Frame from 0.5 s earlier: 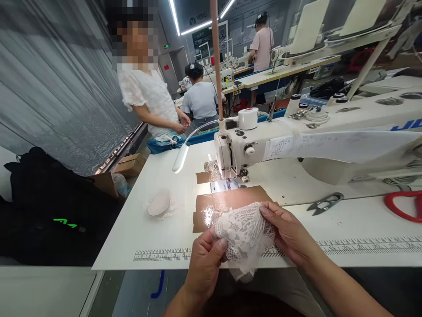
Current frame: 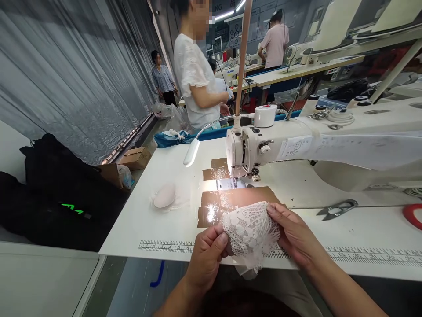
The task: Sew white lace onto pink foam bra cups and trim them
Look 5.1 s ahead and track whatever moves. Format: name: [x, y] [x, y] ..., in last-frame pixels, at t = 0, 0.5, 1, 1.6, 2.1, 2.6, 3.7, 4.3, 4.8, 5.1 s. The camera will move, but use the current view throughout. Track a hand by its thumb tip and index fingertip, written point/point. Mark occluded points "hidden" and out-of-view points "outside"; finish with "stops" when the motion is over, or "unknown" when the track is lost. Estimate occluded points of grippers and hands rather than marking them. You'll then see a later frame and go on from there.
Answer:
pink foam bra cup with white lace: [250, 232] [248, 258] [244, 245] [219, 189] [220, 189] [218, 186] [217, 181] [234, 218] [237, 221] [232, 215]
left hand: [225, 231]/[231, 232] [245, 234]/[240, 234] [236, 210]/[228, 219] [240, 198]/[240, 204] [236, 194]/[242, 194] [233, 192]/[237, 189] [228, 187]/[233, 187] [227, 211]/[239, 204] [233, 207]/[238, 194] [228, 201]/[236, 189]
right hand: [265, 205]/[261, 209] [245, 228]/[250, 240] [245, 215]/[247, 223] [252, 192]/[250, 202] [250, 203]/[242, 203] [247, 195]/[237, 189] [252, 200]/[238, 193] [250, 195]/[244, 200] [249, 200]/[242, 201] [249, 198]/[241, 199]

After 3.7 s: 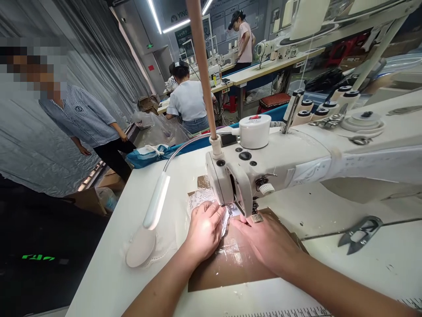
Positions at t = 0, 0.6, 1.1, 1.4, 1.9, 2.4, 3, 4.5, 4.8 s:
pink foam bra cup with white lace: [206, 210] [235, 275] [239, 270] [231, 259] [222, 249] [222, 244] [216, 239] [211, 224] [205, 214]
left hand: [221, 218]/[227, 215] [224, 267]/[239, 253] [231, 251]/[234, 226] [224, 241]/[231, 219] [220, 236]/[230, 227] [222, 241]/[221, 245] [229, 258]/[243, 246] [222, 238]/[233, 223] [220, 227]/[230, 216]
right hand: [254, 232]/[234, 222] [250, 231]/[243, 236] [250, 233]/[241, 233] [248, 231]/[239, 230] [251, 232]/[245, 238] [257, 244]/[243, 246] [271, 261]/[251, 256] [253, 238]/[246, 241] [252, 234]/[239, 229]

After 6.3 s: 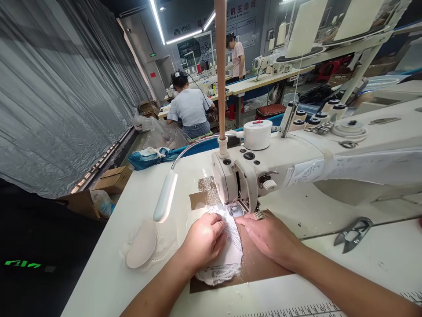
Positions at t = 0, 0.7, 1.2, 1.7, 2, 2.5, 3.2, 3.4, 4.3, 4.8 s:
pink foam bra cup with white lace: [218, 245] [219, 241] [217, 239] [217, 240] [218, 240] [216, 231] [212, 219] [211, 216] stops
left hand: [227, 232]/[229, 228] [230, 236]/[233, 221] [230, 236]/[235, 231] [232, 239]/[236, 234] [231, 239]/[236, 229] [228, 234]/[234, 223] [227, 226]/[232, 217] [227, 226]/[230, 215] [232, 234]/[235, 224] [230, 234]/[233, 227]
right hand: [251, 224]/[242, 229] [250, 230]/[240, 232] [250, 240]/[247, 247] [251, 251]/[242, 253] [248, 234]/[238, 233] [249, 233]/[238, 231] [249, 231]/[237, 229] [249, 229]/[232, 224] [250, 228]/[234, 222] [248, 226]/[236, 225]

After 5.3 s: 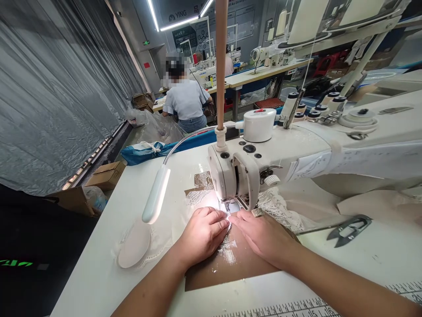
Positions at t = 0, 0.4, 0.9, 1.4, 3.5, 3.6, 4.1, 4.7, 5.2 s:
pink foam bra cup with white lace: [207, 208] [205, 206] [205, 203] [197, 198] [184, 195] stops
pink foam bra cup with white lace: [134, 245] [134, 245] [134, 245] hidden hidden [209, 314] [202, 309] [226, 252] [242, 256]
left hand: [227, 230]/[231, 224] [227, 232]/[230, 225] [226, 229]/[232, 222] [218, 215]/[226, 207] unknown
right hand: [246, 226]/[230, 223] [245, 226]/[230, 222] [246, 228]/[232, 222] [244, 230]/[236, 224] [243, 227]/[236, 226] [246, 231]/[244, 233] [242, 249]/[248, 254] [242, 248]/[255, 255] [243, 234]/[243, 239]

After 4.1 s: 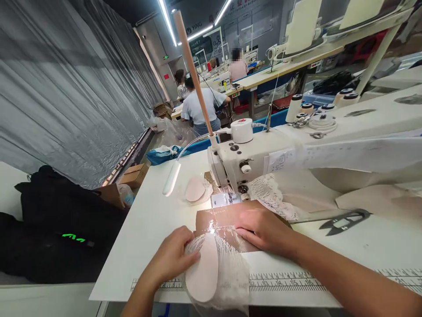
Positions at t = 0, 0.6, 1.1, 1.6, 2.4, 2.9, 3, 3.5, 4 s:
pink foam bra cup with white lace: [204, 268] [225, 231] [237, 234] [237, 237] [223, 224] [217, 223] [217, 223] [217, 224] [215, 219]
left hand: [198, 249]/[192, 248] [214, 211]/[217, 206] [220, 207]/[224, 208] [228, 232]/[230, 210] [214, 221]/[229, 201] [230, 228]/[232, 212] [230, 228]/[232, 213] [228, 225]/[231, 211] [226, 217]/[231, 207]
right hand: [238, 229]/[244, 235] [238, 229]/[250, 236] [241, 219]/[242, 224] [240, 219]/[234, 213] [236, 218]/[238, 214] [242, 207]/[235, 209] [243, 209]/[235, 210] [244, 216]/[237, 217] [246, 215]/[233, 210]

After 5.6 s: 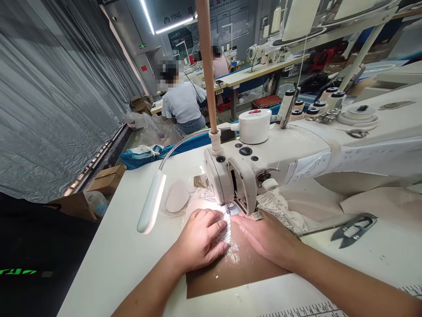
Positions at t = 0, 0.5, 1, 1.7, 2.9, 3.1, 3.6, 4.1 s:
pink foam bra cup with white lace: [206, 220] [208, 222] [207, 222] [209, 222] [208, 220] [208, 218] [205, 212] [201, 207]
left hand: [227, 243]/[228, 224] [220, 231]/[219, 236] [225, 240]/[231, 225] [224, 243]/[232, 231] [223, 243]/[234, 233] [220, 237]/[231, 222] [219, 232]/[230, 220] [216, 225]/[227, 213]
right hand: [245, 224]/[232, 225] [247, 225]/[239, 229] [247, 233]/[233, 232] [252, 241]/[236, 239] [258, 244]/[242, 243] [257, 244]/[242, 243] [248, 231]/[236, 229] [249, 227]/[231, 219]

